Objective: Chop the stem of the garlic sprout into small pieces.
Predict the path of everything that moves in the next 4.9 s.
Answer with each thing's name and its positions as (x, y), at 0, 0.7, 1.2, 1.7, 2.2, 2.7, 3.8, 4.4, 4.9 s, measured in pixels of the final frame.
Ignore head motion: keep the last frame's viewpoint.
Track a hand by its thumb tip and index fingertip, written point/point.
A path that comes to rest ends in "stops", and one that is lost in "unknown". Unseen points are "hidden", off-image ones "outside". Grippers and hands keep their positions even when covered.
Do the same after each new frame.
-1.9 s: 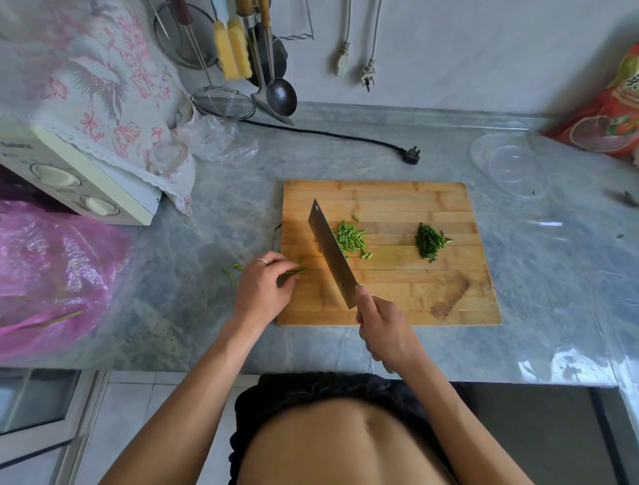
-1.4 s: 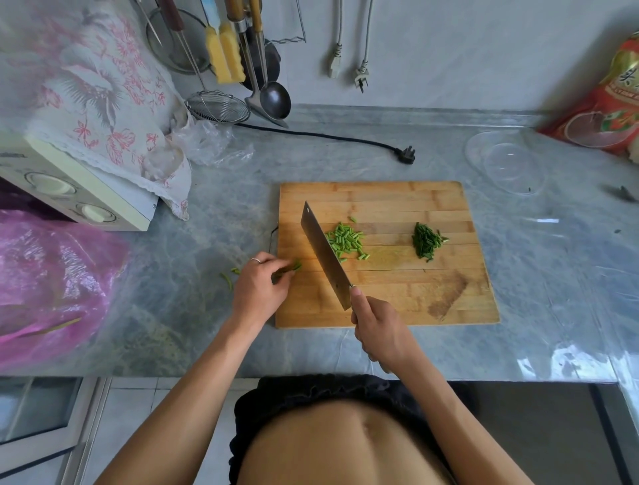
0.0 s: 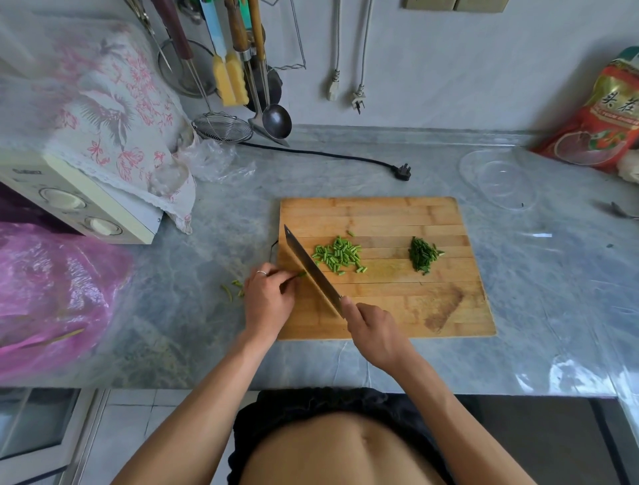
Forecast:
cleaver with blue handle: (321, 281) (314, 281) (310, 283) (331, 266) (342, 268) (333, 281) (327, 277) (308, 268) (332, 278)
bunch of garlic sprout stems: (295, 276) (297, 274) (294, 274) (294, 276) (293, 277) (297, 286) hidden (233, 290) (233, 290)
left hand: (292, 281)/(296, 274) (295, 278)/(297, 273) (290, 286)/(299, 277) (298, 281)/(297, 278) (310, 287)/(294, 267) (298, 286)/(296, 284) (277, 302)/(282, 286) (222, 273)/(226, 273) (288, 262)/(301, 248)
right hand: (342, 295)/(354, 330) (335, 299)/(347, 329) (327, 304)/(345, 328) (345, 282)/(347, 317) (359, 288)/(363, 326) (356, 300)/(369, 337) (345, 304)/(374, 329) (323, 289)/(344, 320) (342, 310)/(367, 311)

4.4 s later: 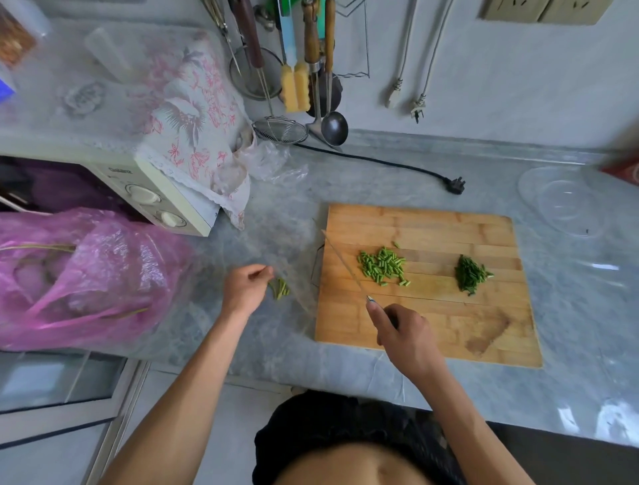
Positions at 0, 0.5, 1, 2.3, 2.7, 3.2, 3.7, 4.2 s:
cleaver with blue handle: (355, 279) (378, 291) (433, 281) (526, 271) (527, 280) (558, 286) (572, 284) (468, 290)
left hand: (271, 271)/(274, 272) (336, 271)/(349, 257) (372, 256)/(373, 229) (447, 304)/(464, 271) (471, 286)/(461, 296) (461, 299)/(464, 301) (478, 297)/(481, 296) (416, 286)/(426, 281)
right hand: (369, 302)/(386, 334) (386, 324)/(410, 328) (453, 306)/(465, 340) (547, 286)/(513, 314) (546, 300)/(517, 328) (541, 317)/(549, 331) (559, 316)/(564, 328) (492, 309)/(480, 342)

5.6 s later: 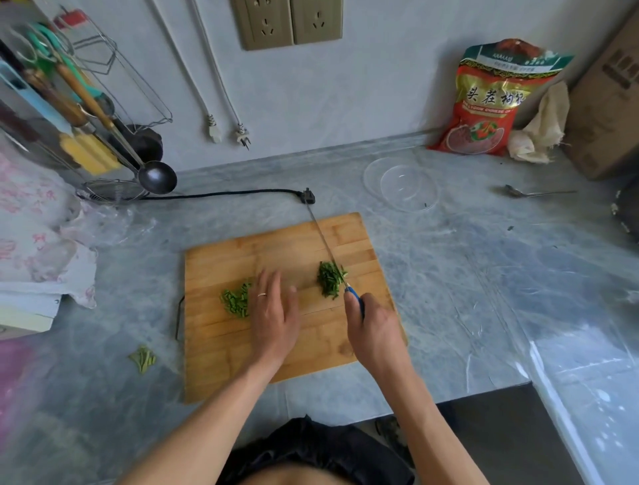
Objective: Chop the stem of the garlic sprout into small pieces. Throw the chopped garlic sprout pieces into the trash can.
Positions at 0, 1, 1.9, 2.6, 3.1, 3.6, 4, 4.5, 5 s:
cleaver with blue handle: (334, 262) (272, 291) (260, 289) (398, 258) (402, 266) stops
bunch of garlic sprout stems: (143, 358) (143, 358) (143, 358) (143, 358) (143, 358) (143, 358) (127, 368) (130, 366) (80, 375)
pile of chopped light green stem pieces: (238, 300) (253, 295) (237, 300) stops
left hand: (291, 287)/(278, 272) (265, 296)/(245, 276) (201, 303)/(208, 289) (337, 281)/(346, 283) (265, 319)/(273, 315) (128, 390)/(121, 378) (129, 376)/(131, 370) (115, 373)/(114, 362) (91, 380)/(91, 377)
right hand: (347, 295)/(360, 322) (289, 311)/(307, 333) (273, 311)/(289, 337) (399, 289)/(409, 308) (337, 302)/(342, 295) (195, 363)/(203, 355) (177, 372)/(184, 366) (144, 361)/(150, 341) (150, 336)/(146, 331)

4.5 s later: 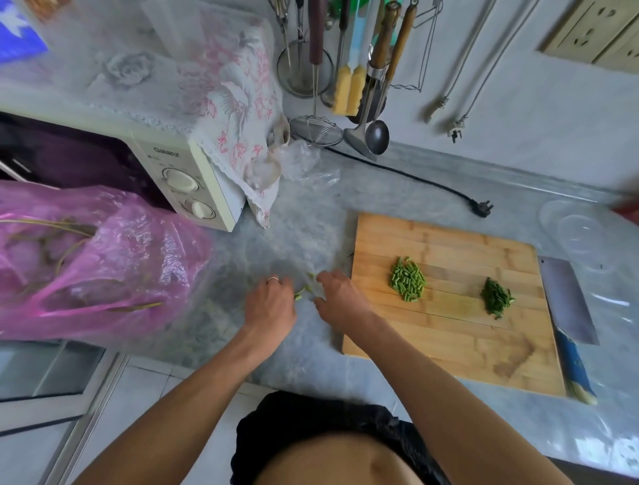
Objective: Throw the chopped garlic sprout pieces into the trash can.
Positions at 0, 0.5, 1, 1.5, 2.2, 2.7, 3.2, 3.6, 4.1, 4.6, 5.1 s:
bunch of garlic sprout stems: (298, 294) (263, 283) (277, 292) (294, 287) (280, 285) (270, 283) (270, 286) (263, 292) (305, 325) outside outside
small green stem scraps: (312, 282) (312, 282) (298, 287) (310, 290) hidden hidden hidden (312, 294) (370, 348) outside outside
left hand: (284, 294)/(281, 284) (266, 291)/(270, 290) (279, 294)/(277, 293) (290, 289)/(284, 295) (285, 285)/(289, 282) (274, 287)/(272, 289) (275, 290)/(268, 296) (265, 289)/(262, 289) (307, 316)/(305, 316) outside outside
right hand: (316, 296)/(320, 281) (320, 276)/(313, 269) (311, 284)/(307, 285) (322, 289)/(317, 291) (322, 294)/(316, 295) (305, 292)/(298, 293) (300, 288)/(291, 289) (311, 296)/(312, 294) (360, 342)/(366, 340) outside outside

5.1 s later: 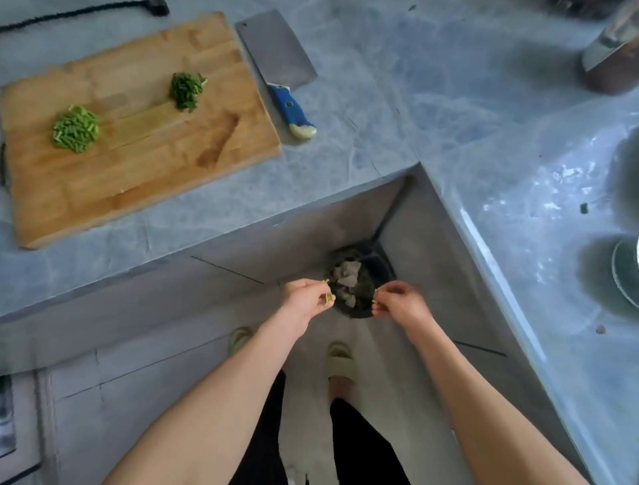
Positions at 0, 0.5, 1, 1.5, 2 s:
left hand: (329, 293)/(327, 290) (340, 285)/(341, 280) (331, 288)/(331, 285) (120, 228)/(116, 221) outside
right hand: (377, 295)/(378, 295) (388, 289)/(384, 286) (372, 291)/(373, 296) (223, 213)/(226, 215) outside

